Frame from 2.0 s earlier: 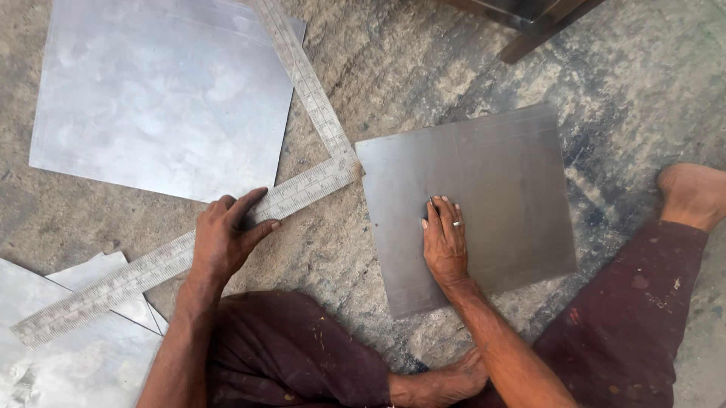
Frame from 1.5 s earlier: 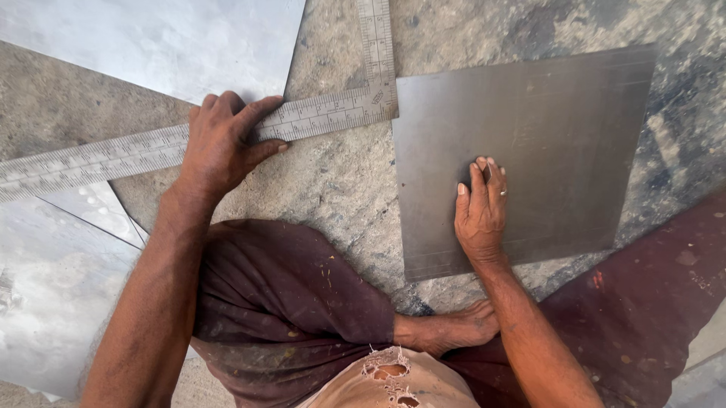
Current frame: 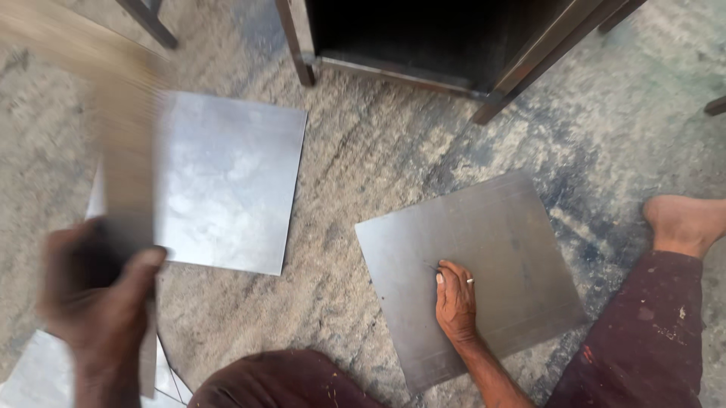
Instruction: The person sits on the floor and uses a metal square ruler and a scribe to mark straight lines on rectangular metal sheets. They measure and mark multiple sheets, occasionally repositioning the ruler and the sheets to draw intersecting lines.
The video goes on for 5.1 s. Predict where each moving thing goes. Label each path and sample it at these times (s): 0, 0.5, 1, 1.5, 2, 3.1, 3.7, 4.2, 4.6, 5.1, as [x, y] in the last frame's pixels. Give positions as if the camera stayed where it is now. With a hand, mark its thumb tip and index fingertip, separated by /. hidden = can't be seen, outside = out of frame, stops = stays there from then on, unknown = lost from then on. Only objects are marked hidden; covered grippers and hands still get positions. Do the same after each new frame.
L-shaped steel square ruler: [128, 170] [132, 97] [487, 63] outside outside outside outside outside stops
small flat black scribe: [437, 269] [439, 270] [442, 264] [441, 257] [443, 257] [448, 258] [450, 260] stops
left hand: [159, 260]/[117, 233] [90, 88]/[95, 98] [475, 54]/[468, 53] outside outside outside outside outside outside outside
right hand: [441, 277]/[442, 268] [443, 282]/[446, 269] [660, 196]/[682, 187] outside outside outside outside outside outside outside

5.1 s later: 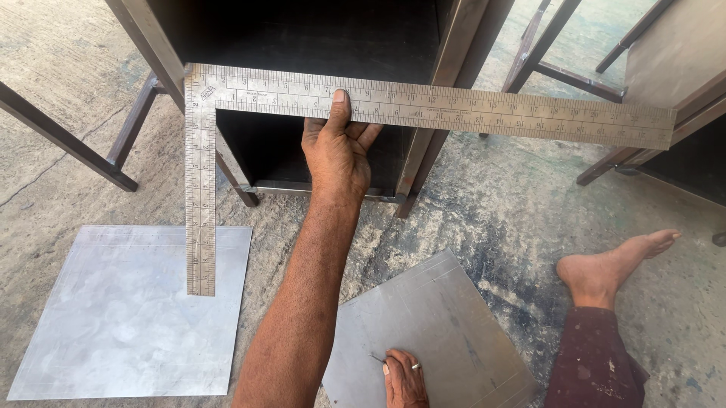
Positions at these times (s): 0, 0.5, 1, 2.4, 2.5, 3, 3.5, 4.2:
L-shaped steel square ruler: [363, 101] [364, 103] outside outside outside stops
left hand: [337, 96]/[339, 95] [339, 98]/[339, 97] outside outside outside outside outside outside
right hand: [589, 243]/[662, 236] [590, 245]/[672, 239] [594, 246]/[682, 239] [608, 249]/[698, 241] [608, 248]/[697, 241] [606, 242]/[691, 244] [602, 249]/[694, 240] [596, 258]/[698, 239]

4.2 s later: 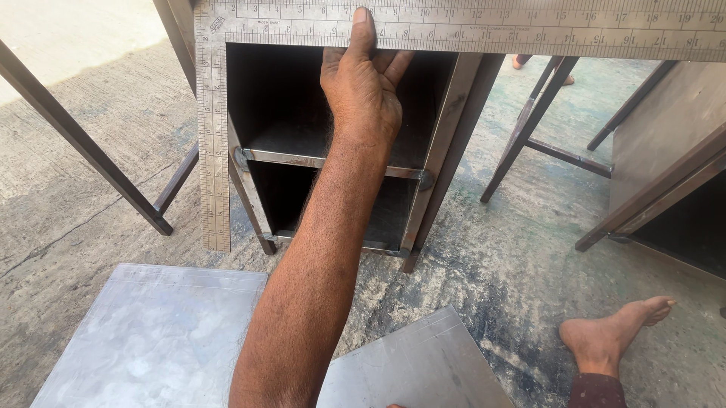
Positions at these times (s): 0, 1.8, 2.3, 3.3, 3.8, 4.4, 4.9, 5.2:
L-shaped steel square ruler: [391, 23] outside outside outside outside outside outside outside
left hand: [361, 21]/[357, 21] outside outside outside outside stops
right hand: [579, 318]/[669, 304] outside outside outside/[334, 405] outside/[313, 401] outside/[304, 401] outside/[305, 399] outside

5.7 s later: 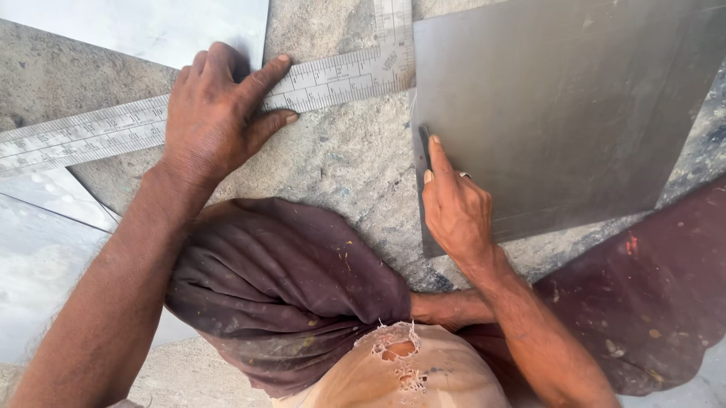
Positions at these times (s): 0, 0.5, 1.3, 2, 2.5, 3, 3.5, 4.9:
L-shaped steel square ruler: [159, 121] [188, 123] [194, 120] [195, 120] [191, 122] [187, 123] [189, 124] [216, 120]
small flat black scribe: [425, 147] [471, 172] [469, 120] [447, 104] [434, 136] [445, 103] [441, 98] [511, 153]
left hand: [291, 125]/[282, 66] [309, 123]/[300, 69] [311, 128]/[307, 67] [313, 126]/[306, 67] [311, 128]/[307, 66] [313, 128]/[303, 68] [312, 129]/[308, 67] [334, 122]/[331, 64]
right hand: [434, 175]/[440, 141] [475, 193]/[484, 166] [468, 143]/[481, 116] [448, 132]/[460, 96] [441, 158]/[448, 124] [448, 133]/[460, 93] [447, 135]/[453, 100] [500, 177]/[508, 171]

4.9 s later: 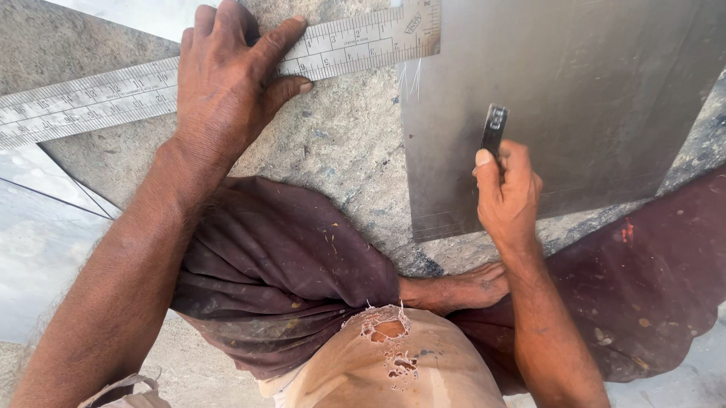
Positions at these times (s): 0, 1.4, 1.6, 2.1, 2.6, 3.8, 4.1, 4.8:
L-shaped steel square ruler: [170, 86] [173, 84] [173, 83] [202, 57] [386, 24] [412, 11] [414, 18] [415, 21]
small flat black scribe: [493, 130] [450, 54] [449, 128] outside [654, 120] [643, 11] [635, 13] hidden
dark grey metal sheet: [549, 88] [549, 88] [549, 88] [549, 88] [506, 106] [509, 97] stops
left hand: [304, 92]/[296, 26] [311, 91]/[301, 24] [309, 90]/[299, 27] [367, 51]/outside [507, 32]/outside outside outside outside
right hand: [481, 156]/[490, 149] [458, 94]/[468, 47] [460, 161]/[464, 115] [713, 109]/[716, 104] [634, 140]/[634, 137] [633, 27]/[615, 53] [629, 41]/[599, 39] [625, 49]/[596, 51]

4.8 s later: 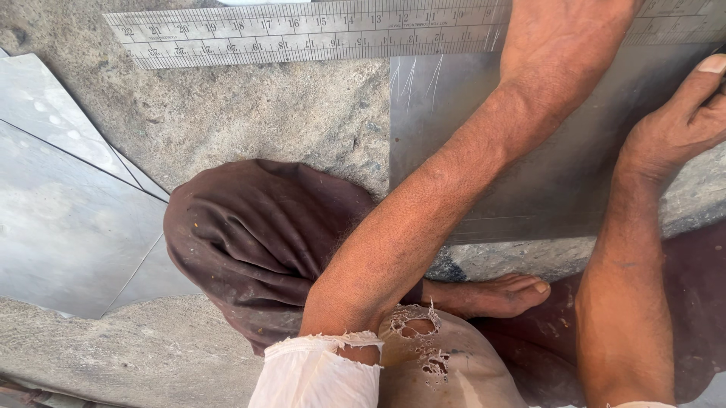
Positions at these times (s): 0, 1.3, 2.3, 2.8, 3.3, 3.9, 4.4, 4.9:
L-shaped steel square ruler: [493, 25] [554, 58] [542, 53] [555, 52] [566, 52] [559, 50] stops
small flat black scribe: hidden outside outside outside outside outside outside [720, 119]
dark grey metal sheet: [561, 116] [503, 110] stops
left hand: [594, 10]/outside [627, 83]/[677, 28] [624, 68]/[672, 10] [625, 69]/[672, 14] [626, 72]/[674, 14] [619, 69]/[667, 12] [623, 69]/[672, 12] [626, 70]/[676, 12]
right hand: [709, 82]/[673, 80] outside outside outside [725, 119]/outside [725, 106]/outside [721, 108]/outside [712, 137]/outside

